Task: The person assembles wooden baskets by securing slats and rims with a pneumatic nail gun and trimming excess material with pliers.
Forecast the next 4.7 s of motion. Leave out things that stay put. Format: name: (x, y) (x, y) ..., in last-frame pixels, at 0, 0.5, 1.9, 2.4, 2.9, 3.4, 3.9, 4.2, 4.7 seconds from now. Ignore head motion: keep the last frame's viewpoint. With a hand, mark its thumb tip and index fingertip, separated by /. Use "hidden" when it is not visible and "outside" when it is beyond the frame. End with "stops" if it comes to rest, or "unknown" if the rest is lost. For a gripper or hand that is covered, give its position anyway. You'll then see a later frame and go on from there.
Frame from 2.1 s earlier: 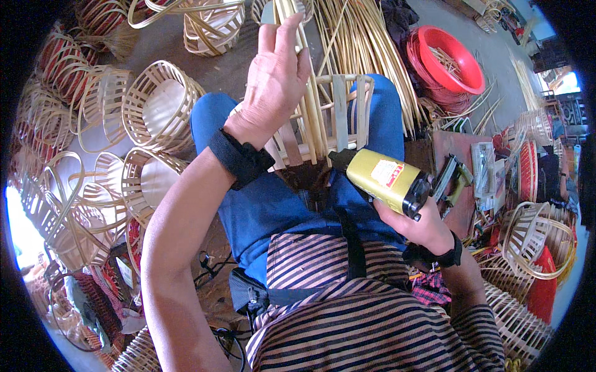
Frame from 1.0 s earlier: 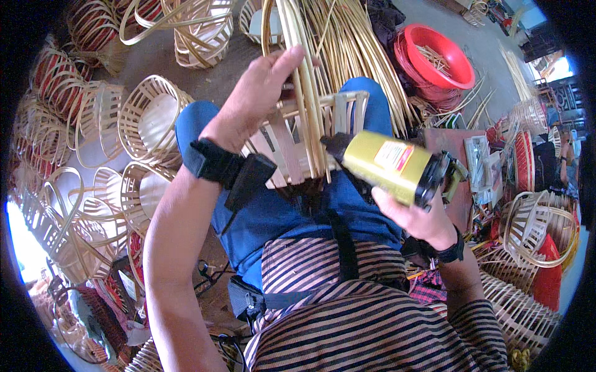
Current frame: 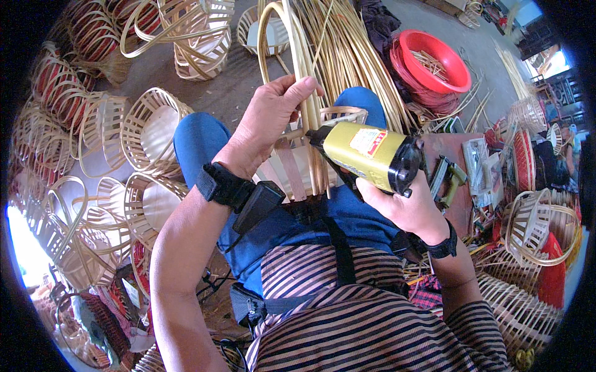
oval slatted wooden basket with handle: (303, 153) (293, 139) (359, 82) (386, 70) (395, 67) (349, 84) (295, 62) (274, 95) (272, 94)
olive-yellow pneumatic nail gun: (366, 160) (432, 183) (454, 158) (369, 126) (367, 121) (452, 129) (439, 167) (425, 147) (387, 129)
left hand: (318, 72)/(325, 88) (244, 62)/(236, 26) (262, 10)/outside (290, 36)/(296, 13) (293, 34)/(298, 9) outside (251, 17)/(280, 16) (239, 107)/(248, 97) (331, 152)/(335, 159)
right hand: (369, 179)/(364, 158) (435, 191)/(437, 178) (450, 155)/(448, 159) (358, 147)/(356, 110) (350, 136)/(349, 103) (459, 133)/(447, 119) (451, 165)/(448, 156) (436, 151)/(424, 132) (407, 127)/(391, 113)

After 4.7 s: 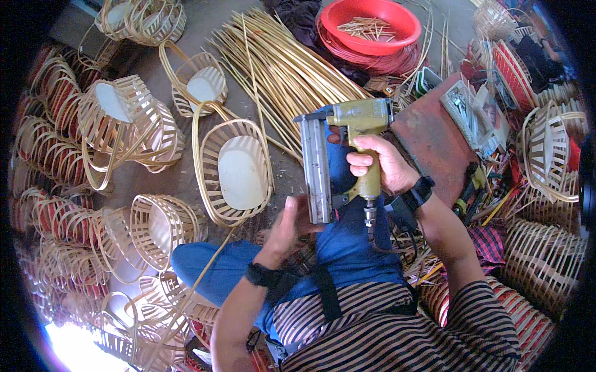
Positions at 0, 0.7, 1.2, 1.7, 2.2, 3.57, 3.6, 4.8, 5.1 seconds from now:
olive-yellow pneumatic nail gun: (346, 144) (353, 146) (302, 158) (285, 169) (280, 168) (277, 164) (276, 164) (359, 143) (364, 138)
silver strip of nails: hidden hidden hidden hidden hidden (435, 111) (434, 110) (354, 166) (347, 144)
left hand: (304, 192)/(318, 189) (324, 200)/(342, 212) (300, 233)/(312, 246) (304, 218)/(314, 234) (311, 201)/(321, 218) (316, 195)/(325, 212) (316, 196)/(325, 213) (350, 229)/(357, 238) (358, 234)/(357, 232)
right hand: (366, 131)/(345, 123) (369, 124)/(363, 138) (456, 127)/(455, 130) (451, 116)/(448, 114) (450, 126)/(451, 119) (446, 117)/(452, 117) (445, 118)/(451, 117) (355, 151)/(357, 136) (351, 137)/(354, 124)

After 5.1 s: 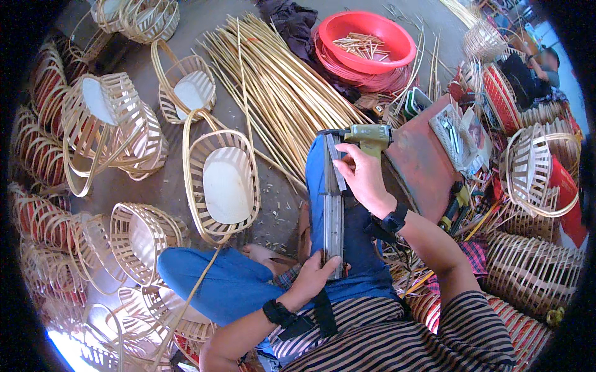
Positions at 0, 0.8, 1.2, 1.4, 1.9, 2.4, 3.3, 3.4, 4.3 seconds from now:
oval slatted wooden basket with handle: (223, 182) (223, 182) (223, 182) (223, 182) (223, 182) (223, 182) (225, 184) (224, 185) (273, 162)
olive-yellow pneumatic nail gun: (352, 156) (350, 149) (351, 148) (350, 149) (349, 148) (355, 152) (381, 160) (385, 166) (312, 224)
left hand: (345, 251)/(343, 248) (344, 273)/(343, 220) (345, 270)/(345, 219) (344, 269)/(344, 219) (342, 269)/(344, 218) (342, 265)/(337, 213) (220, 222)/(213, 215) (216, 215)/(209, 210) (177, 184)/(164, 160)
right hand: (340, 155)/(344, 143) (341, 153)/(345, 150) (339, 157)/(346, 148) (339, 161)/(344, 150) (359, 153)/(353, 132) (370, 130)/(372, 137) (396, 149)/(398, 153) (400, 160)/(403, 160) (309, 231)/(292, 215)

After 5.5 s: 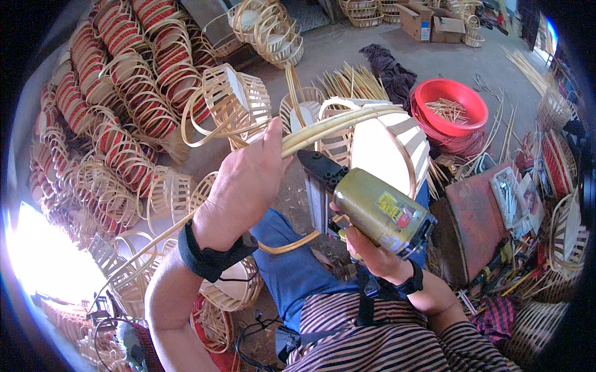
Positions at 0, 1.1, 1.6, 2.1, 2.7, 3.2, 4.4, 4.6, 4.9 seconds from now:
oval slatted wooden basket with handle: (372, 153) (338, 214) (332, 217) (318, 217) (327, 212) (321, 209) stops
olive-yellow pneumatic nail gun: (368, 206) (479, 226) (484, 216) (484, 216) (484, 216) (484, 216) (434, 188) (406, 186) (410, 185)
left hand: (291, 152)/(285, 115) (352, 146)/(364, 134) (336, 116)/(338, 106) (262, 141)/(263, 116) (320, 140)/(325, 106) (247, 176)/(252, 141) (281, 156)/(288, 125) stops
right hand: (350, 233)/(343, 208) (482, 199)/(485, 197) (339, 139)/(347, 133) (340, 144)/(351, 142) (341, 141)/(349, 119) (349, 142)/(355, 115) (430, 203)/(428, 190) (402, 198)/(398, 175) (401, 199)/(398, 174)

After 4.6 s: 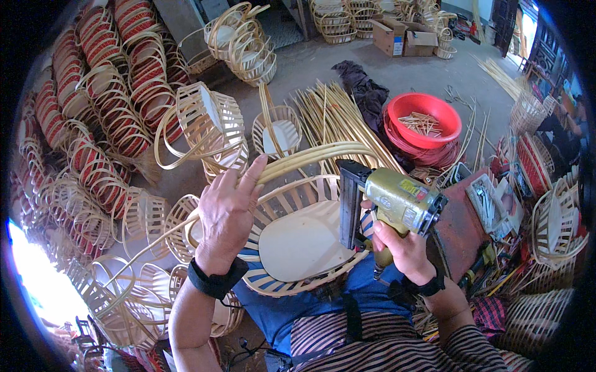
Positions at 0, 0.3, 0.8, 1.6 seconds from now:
olive-yellow pneumatic nail gun: (389, 206) (393, 205) (395, 202) (360, 213)
left hand: (259, 184)/(268, 150) (262, 184)/(269, 148) (265, 184)/(272, 151) (256, 176)/(254, 145)
right hand: (384, 217)/(379, 195) (383, 217)/(379, 193) (389, 215)/(384, 192) (352, 229)/(350, 207)

